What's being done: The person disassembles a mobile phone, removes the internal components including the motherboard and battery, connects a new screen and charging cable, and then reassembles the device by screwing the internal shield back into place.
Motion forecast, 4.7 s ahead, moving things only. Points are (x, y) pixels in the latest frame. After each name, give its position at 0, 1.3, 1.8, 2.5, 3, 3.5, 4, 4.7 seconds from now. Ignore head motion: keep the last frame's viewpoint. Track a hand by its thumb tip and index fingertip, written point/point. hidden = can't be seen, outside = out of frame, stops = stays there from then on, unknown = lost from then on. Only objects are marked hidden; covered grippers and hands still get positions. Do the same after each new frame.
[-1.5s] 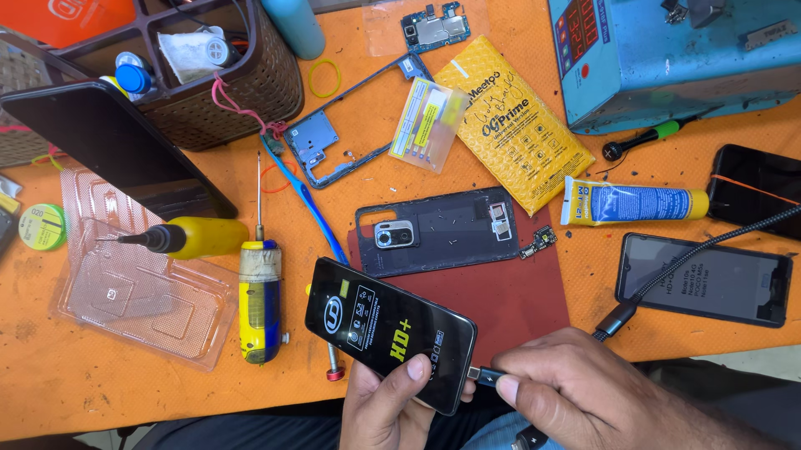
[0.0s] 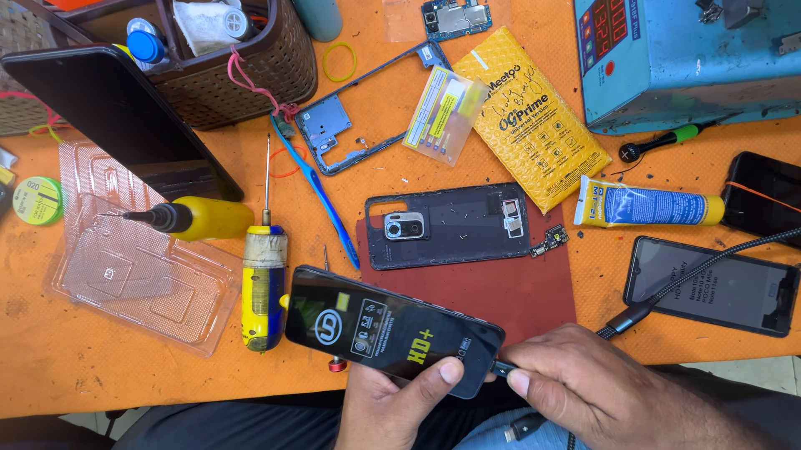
opened smartphone with HD+ screen film: (394, 331) (404, 306) (407, 305) (411, 311) (413, 311) (416, 314) (420, 321) (436, 331)
black braided charging cable: (630, 316) (614, 359) (602, 381) stops
left hand: (457, 365)/(459, 339) (469, 333)/(467, 311) (474, 335)/(473, 318) (474, 341)/(471, 313) (474, 346)/(472, 314) (480, 349)/(476, 317) (487, 359)/(478, 320) (505, 372)/(498, 333)
right hand: (525, 384)/(502, 367) (535, 420)/(524, 403) (509, 411)/(517, 407) (529, 447)/(512, 430) (614, 314)/(588, 325) (571, 270)/(544, 290) (561, 270)/(543, 296) (574, 272)/(559, 299)

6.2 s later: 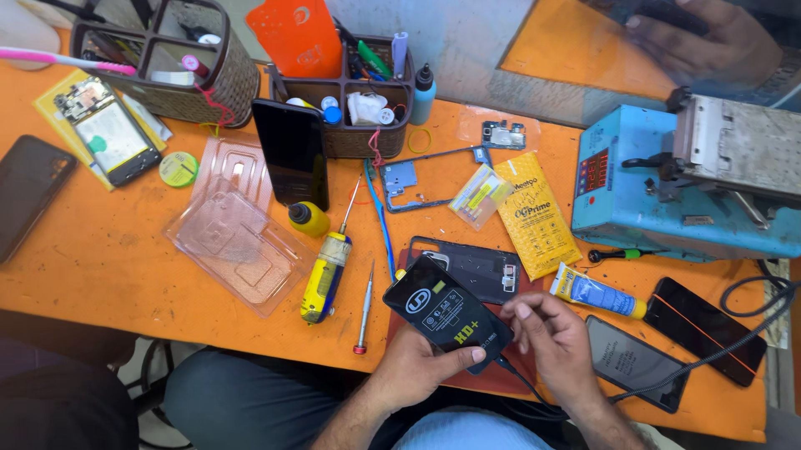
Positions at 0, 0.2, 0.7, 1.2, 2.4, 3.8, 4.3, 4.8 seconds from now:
opened smartphone with HD+ screen film: (447, 314) (452, 318) (456, 307) (498, 296) (441, 331) stops
left hand: (480, 357)/(484, 333) (484, 358)/(486, 330) (481, 357)/(484, 336) (475, 361)/(473, 327) (369, 355)/(364, 340) (407, 349)/(399, 324) (380, 334)/(375, 316) (388, 319)/(382, 302)
right hand: (521, 308)/(508, 309) (494, 317)/(483, 305) (485, 304)/(474, 305) (529, 295)/(516, 293) (458, 362)/(450, 339) (559, 322)/(563, 309) (576, 312)/(585, 298) (604, 303)/(611, 293)

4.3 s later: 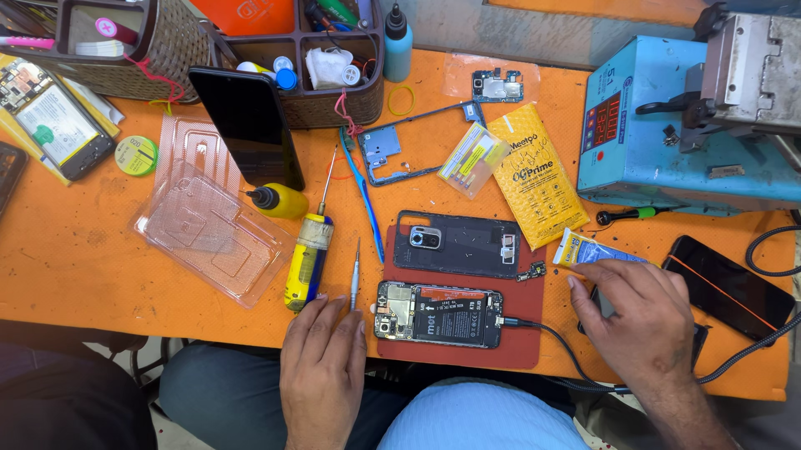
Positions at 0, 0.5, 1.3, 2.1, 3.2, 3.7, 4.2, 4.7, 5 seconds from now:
blue phone midframe: (421, 145) (421, 145) (411, 146) (430, 145) (451, 250) stops
small clear packet with yellow label: (473, 160) (473, 160) (473, 160) (537, 190) stops
yellow and blue electric rotary tool: (308, 261) (308, 261) (308, 261) (308, 261) (305, 245) (349, 338) (373, 345) stops
left hand: (360, 328)/(353, 309) (365, 314)/(357, 297) (379, 189)/(372, 190) (389, 206)/(382, 189) (318, 265)/(276, 243) (323, 340)/(346, 286) (357, 380)/(360, 292) (362, 386)/(362, 294) (364, 383)/(367, 294)
right hand: (573, 287)/(583, 270) (604, 276)/(611, 265) (484, 193)/(513, 128) (550, 220)/(558, 209) (474, 292)/(478, 253) (429, 296)/(432, 240) (416, 296)/(408, 219) (420, 288)/(412, 218) (415, 296)/(409, 221)

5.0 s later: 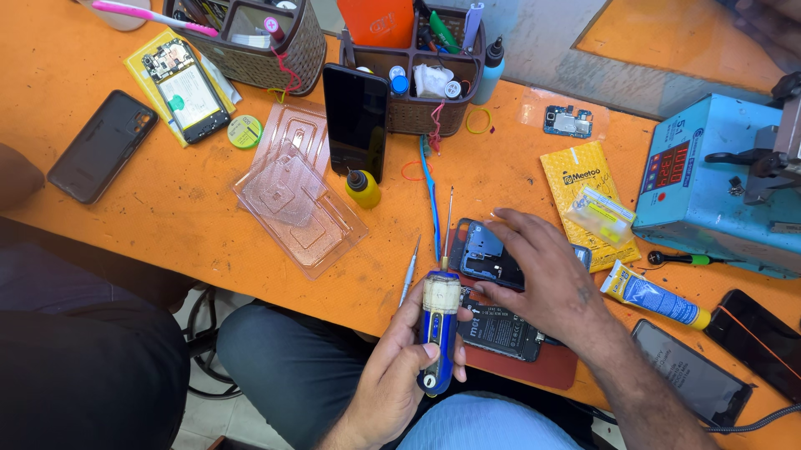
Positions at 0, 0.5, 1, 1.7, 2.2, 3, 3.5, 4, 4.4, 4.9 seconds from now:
blue phone midframe: (516, 256) (529, 262) (529, 262) (529, 262) (523, 261) (549, 247) (552, 259) (553, 260) stops
yellow and blue electric rotary tool: (438, 331) (455, 339) (503, 396) (411, 374) (420, 354) (439, 366) (458, 378) (464, 379) stops
left hand: (433, 352)/(441, 278) (455, 363)/(456, 309) (446, 394)/(459, 359) (399, 379)/(411, 330) (416, 379)/(418, 309) (435, 389)/(440, 321) (449, 405)/(462, 334) (452, 409)/(461, 336) stops
right hand: (481, 292)/(490, 221) (535, 287)/(533, 249) (581, 396)/(571, 377) (563, 260)/(587, 218) (483, 289)/(499, 218) (526, 276)/(552, 204) (529, 295)/(562, 218) (527, 295)/(566, 222) (528, 294)/(566, 223) (524, 296)/(571, 231)

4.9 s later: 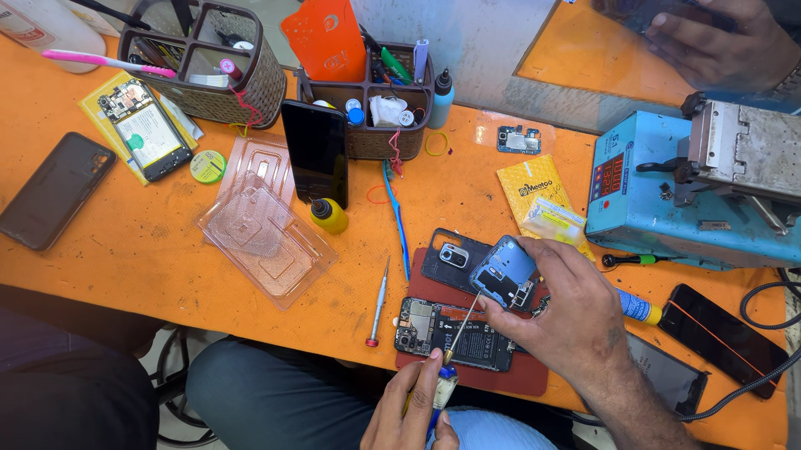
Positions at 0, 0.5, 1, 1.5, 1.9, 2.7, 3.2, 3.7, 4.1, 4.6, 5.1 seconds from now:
blue phone midframe: (507, 275) (511, 276) (520, 285) (524, 294) (519, 301) (519, 299) (510, 311) (502, 331) stops
yellow and blue electric rotary tool: (442, 394) (439, 395) (441, 402) (441, 412) (439, 408) (431, 413) (423, 419) (406, 430) stops
left hand: (436, 422)/(432, 353) (430, 424)/(432, 356) (431, 429)/(440, 362) (439, 441)/(446, 371) (435, 436)/(439, 366) (416, 443)/(431, 371) (409, 442)/(424, 379) outside/(408, 396) outside/(404, 395) outside/(405, 394) outside/(405, 392)
right hand: (486, 306)/(521, 241) (499, 312)/(522, 242) (507, 326)/(527, 248) (516, 337)/(528, 256) (513, 347)/(520, 262) (512, 341)/(524, 259) (505, 348)/(507, 272) (472, 367)/(478, 287) (463, 360)/(469, 297) stops

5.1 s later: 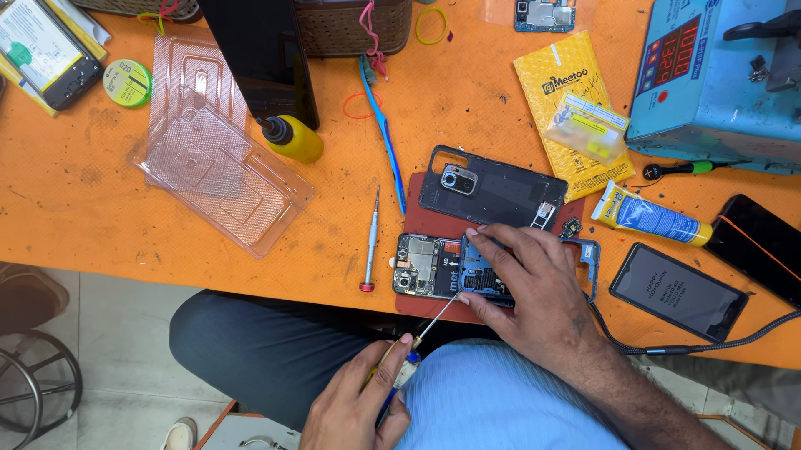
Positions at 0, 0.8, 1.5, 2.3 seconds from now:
yellow and blue electric rotary tool: (402, 375) (397, 363) (443, 436) (361, 399)
left hand: (391, 400)/(401, 337) (392, 389)/(402, 325) outside/(462, 409) (369, 417)/(366, 362)
right hand: (467, 302)/(474, 235) (467, 314)/(474, 245) (571, 381)/(582, 366) (694, 270)/(714, 248)

